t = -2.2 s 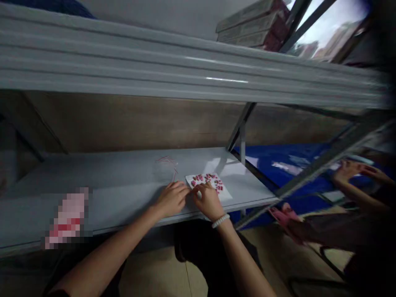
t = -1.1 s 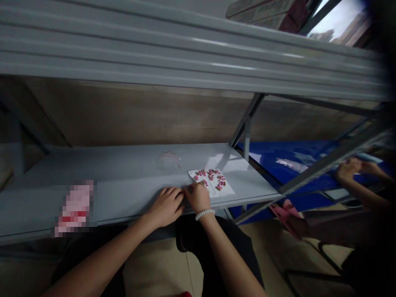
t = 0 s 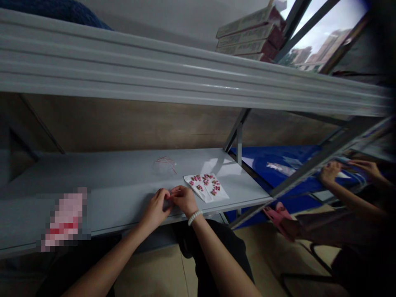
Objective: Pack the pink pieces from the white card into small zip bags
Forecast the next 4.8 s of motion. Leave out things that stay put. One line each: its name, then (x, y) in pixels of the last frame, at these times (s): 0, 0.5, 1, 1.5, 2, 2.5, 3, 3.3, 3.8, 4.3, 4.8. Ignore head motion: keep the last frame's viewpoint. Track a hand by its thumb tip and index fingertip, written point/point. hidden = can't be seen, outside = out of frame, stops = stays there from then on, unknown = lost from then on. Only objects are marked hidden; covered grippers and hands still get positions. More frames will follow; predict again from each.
small clear zip bag with red seal: (166, 202) (165, 200) (169, 212) (170, 208) (166, 206) (168, 201) (171, 202) (169, 202) (171, 203) (173, 202) (174, 204)
small pink piece: hidden hidden hidden hidden hidden hidden hidden (199, 187) (179, 197) hidden hidden
left hand: (168, 206)/(171, 198) (170, 203)/(172, 183) (173, 214)/(181, 190) (174, 212)/(179, 194) (175, 209)/(178, 192) (178, 206)/(179, 188) (178, 207)/(180, 190) (179, 206)/(180, 189) (180, 206)/(181, 189) (182, 206)/(183, 188) (183, 207)/(184, 190)
right hand: (170, 198)/(172, 193) (173, 196)/(175, 193) (172, 205)/(172, 203) (167, 203)/(177, 201) (174, 203)/(173, 200) (206, 181)/(204, 181) (203, 190)/(204, 190) (199, 186)/(199, 186) (178, 198)/(178, 196) (208, 182)/(207, 182) (201, 188)/(202, 188)

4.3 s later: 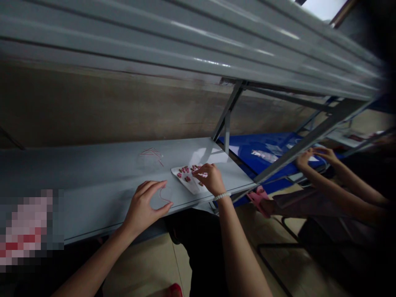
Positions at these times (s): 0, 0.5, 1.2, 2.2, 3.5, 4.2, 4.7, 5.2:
small pink piece: hidden (187, 179) (169, 193) hidden hidden hidden hidden hidden
small pink piece: hidden hidden hidden hidden hidden (187, 177) (163, 192) hidden
right hand: (196, 172)/(195, 172) (189, 179)/(190, 178) (170, 195)/(169, 190) (189, 178)/(189, 176) (191, 172)/(189, 171) (190, 174)/(187, 175) (162, 196)/(161, 191) (194, 174)/(193, 173)

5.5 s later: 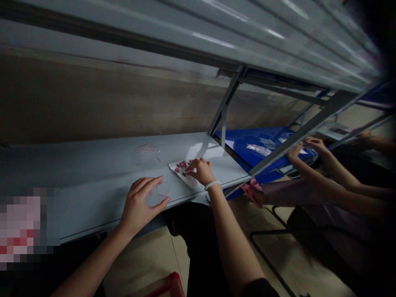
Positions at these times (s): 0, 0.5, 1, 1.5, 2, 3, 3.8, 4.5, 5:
small clear zip bag with red seal: (155, 195) (153, 194) (154, 193) (155, 193) (155, 193) (155, 194) (152, 187) (152, 191) (152, 193)
small pink piece: hidden (182, 167) (166, 178) hidden hidden hidden hidden hidden hidden
small pink piece: hidden hidden hidden hidden (182, 174) (160, 184) hidden hidden hidden
left hand: (166, 195)/(165, 178) (165, 194)/(164, 177) (166, 194)/(164, 177) (165, 194)/(164, 177) (164, 193)/(163, 177) (165, 192)/(164, 176) (153, 184)/(150, 169) (144, 180)/(139, 184) (145, 186)/(146, 171)
right hand: (188, 173)/(186, 171) (182, 169)/(182, 168) (170, 179)/(167, 176) (182, 172)/(183, 172) (182, 175)/(182, 174) (160, 185)/(161, 181) (163, 184)/(164, 187) (160, 183)/(162, 185) (159, 184)/(162, 188)

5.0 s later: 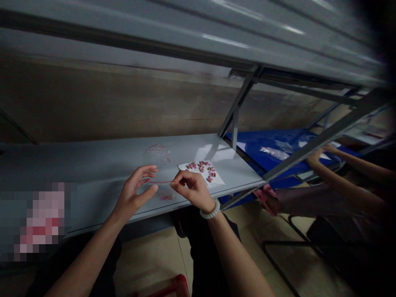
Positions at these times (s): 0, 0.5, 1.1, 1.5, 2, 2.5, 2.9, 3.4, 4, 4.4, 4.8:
small clear zip bag with red seal: (164, 192) (164, 197) (160, 196) (158, 194) (154, 191) (134, 192) (112, 181) (121, 185) (118, 188) stops
left hand: (158, 185)/(158, 171) (162, 189)/(164, 191) (156, 185)/(157, 191) (154, 183)/(153, 188) (147, 181)/(148, 184) (135, 187)/(129, 168) (109, 180)/(109, 171) (110, 180)/(116, 171) (189, 179)/(196, 177) (186, 182)/(189, 182) (184, 184)/(187, 185)
right hand: (171, 184)/(174, 188) (167, 190)/(168, 194) (165, 190)/(166, 196) (165, 186)/(167, 192) (164, 183)/(165, 188) (140, 182)/(138, 184) (127, 180)/(128, 176) (142, 172)/(138, 171) (196, 179)/(198, 179) (196, 181)/(195, 181) (194, 185)/(192, 186)

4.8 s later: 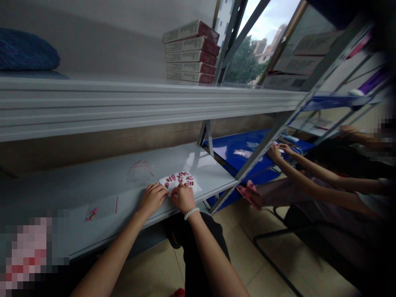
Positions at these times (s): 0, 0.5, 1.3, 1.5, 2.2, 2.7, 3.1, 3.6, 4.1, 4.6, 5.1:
small clear zip bag with red seal: hidden hidden (139, 172) (140, 173) (141, 198) (144, 207) (143, 212) (142, 209) (141, 210) (141, 205) (144, 207)
left hand: (165, 195)/(168, 195) (155, 188)/(159, 185) (141, 188)/(145, 185) (143, 189)/(145, 187) (147, 201)/(145, 198) (151, 210)/(149, 210) (149, 206)/(148, 212) (143, 207)/(141, 215) (144, 206)/(140, 215) (148, 212)/(143, 189) (148, 209)/(149, 192)
right hand: (173, 195)/(172, 196) (165, 180)/(162, 178) (143, 172)/(141, 169) (144, 172)/(142, 172) (149, 197)/(148, 197) (149, 206)/(151, 206) (145, 213)/(148, 209) (147, 207)/(146, 208) (145, 206)/(147, 209) (148, 204)/(151, 201) (151, 203)/(149, 204)

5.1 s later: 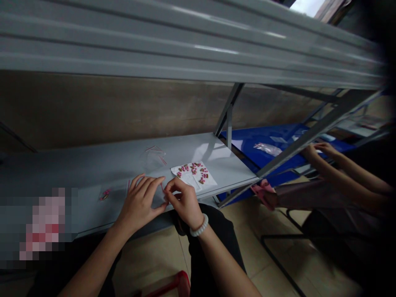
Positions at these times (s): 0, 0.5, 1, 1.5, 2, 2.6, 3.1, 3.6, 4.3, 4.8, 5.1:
small clear zip bag with red seal: (159, 196) (160, 197) (160, 199) (162, 201) (159, 202) (160, 198) (162, 204) (159, 196) (160, 194) stops
small pink piece: hidden hidden hidden hidden hidden hidden hidden hidden hidden (181, 172) (170, 182)
left hand: (163, 198)/(166, 180) (163, 197)/(169, 178) (163, 199)/(170, 182) (158, 195)/(166, 195) (163, 205)/(165, 195) (167, 202)/(169, 181) (168, 205)/(175, 188) (166, 200)/(169, 182) (167, 199)/(168, 179) (166, 197)/(167, 178) (166, 193)/(166, 176)
right hand: (167, 192)/(166, 192) (163, 193)/(163, 191) (166, 192)/(162, 198) (167, 194)/(163, 198) (166, 193)/(165, 194) (165, 192)/(171, 194) (165, 197)/(173, 195) (188, 172)/(185, 175) (182, 174)/(182, 174) (183, 172)/(183, 172) (171, 182)/(171, 180)

